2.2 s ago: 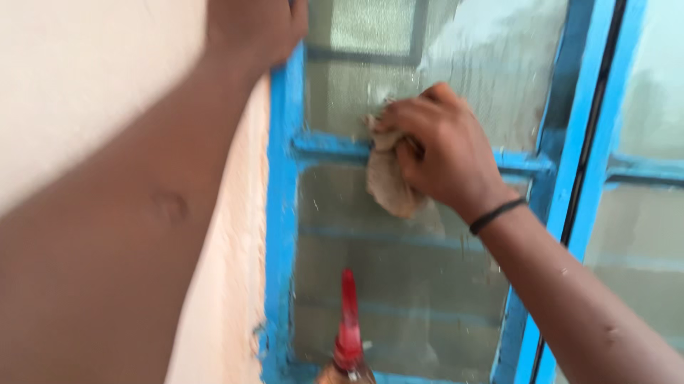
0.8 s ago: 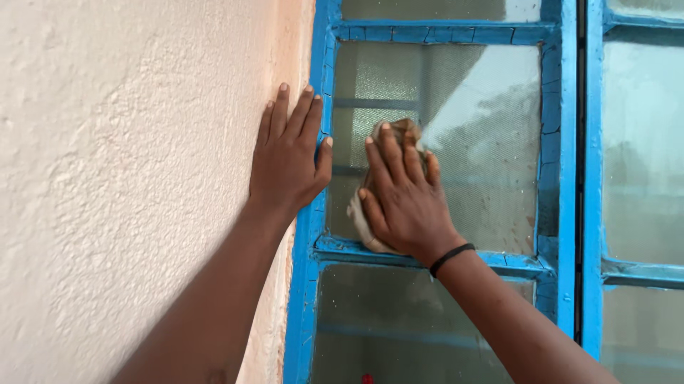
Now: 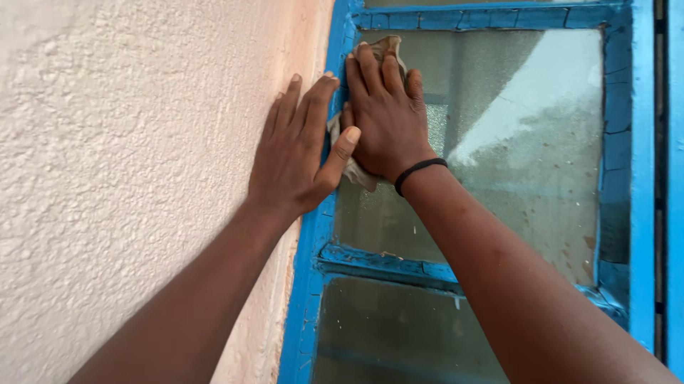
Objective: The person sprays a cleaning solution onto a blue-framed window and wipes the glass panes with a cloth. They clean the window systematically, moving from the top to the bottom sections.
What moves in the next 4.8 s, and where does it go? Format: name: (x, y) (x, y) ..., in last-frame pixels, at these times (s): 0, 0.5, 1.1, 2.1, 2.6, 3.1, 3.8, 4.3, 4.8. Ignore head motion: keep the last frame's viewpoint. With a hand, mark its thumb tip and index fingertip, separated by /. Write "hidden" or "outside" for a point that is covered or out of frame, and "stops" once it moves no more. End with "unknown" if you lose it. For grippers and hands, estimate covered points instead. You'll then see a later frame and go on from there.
beige cleaning cloth: (369, 112) (364, 97) (361, 126) (364, 156) (359, 123) (364, 106) (355, 77) (354, 129) (344, 204)
left hand: (353, 133)/(329, 78) (356, 137)/(329, 85) (349, 128)/(323, 74) (348, 133)/(330, 101) (347, 136)/(331, 104) stops
right hand: (349, 106)/(353, 54) (353, 76)/(357, 31) (342, 119)/(348, 65) (343, 154)/(345, 105) (353, 96)/(355, 69) (363, 76)/(366, 67) (346, 61)/(356, 36) (346, 113)/(348, 69) (334, 198)/(339, 151)

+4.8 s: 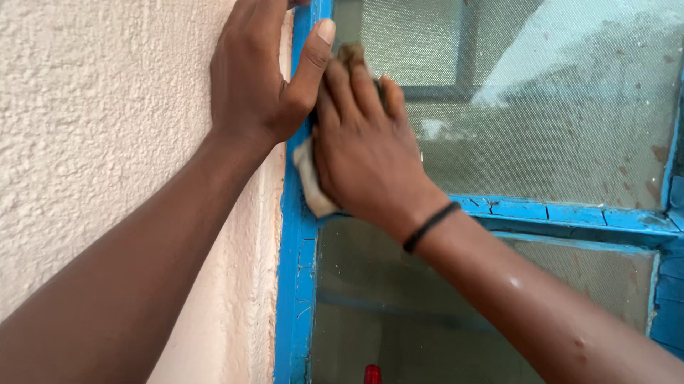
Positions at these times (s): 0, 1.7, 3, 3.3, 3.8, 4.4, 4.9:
beige cleaning cloth: (333, 137) (631, 238) (661, 226) outside (631, 239) (573, 287) (545, 293)
left hand: (318, 32)/(303, 4) (334, 72)/(319, 55) (392, 279)/(348, 165) unknown
right hand: (320, 131)/(322, 69) (634, 256)/(638, 175) (663, 207)/(643, 191) (634, 211)/(634, 191) (544, 222)/(553, 175) (566, 210)/(565, 179) (519, 229)/(525, 187)

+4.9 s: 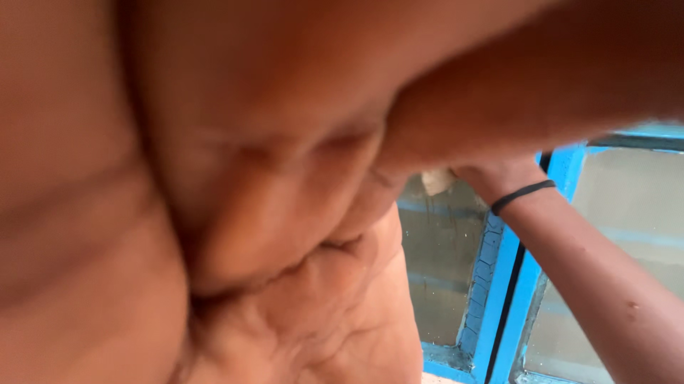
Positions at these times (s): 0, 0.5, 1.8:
beige cleaning cloth: (437, 179) hidden (470, 62)
left hand: (380, 204)/(343, 117) (390, 205)/(358, 119) (337, 53)/outside
right hand: (423, 132)/(431, 99) (412, 134)/(420, 103) (445, 34)/outside

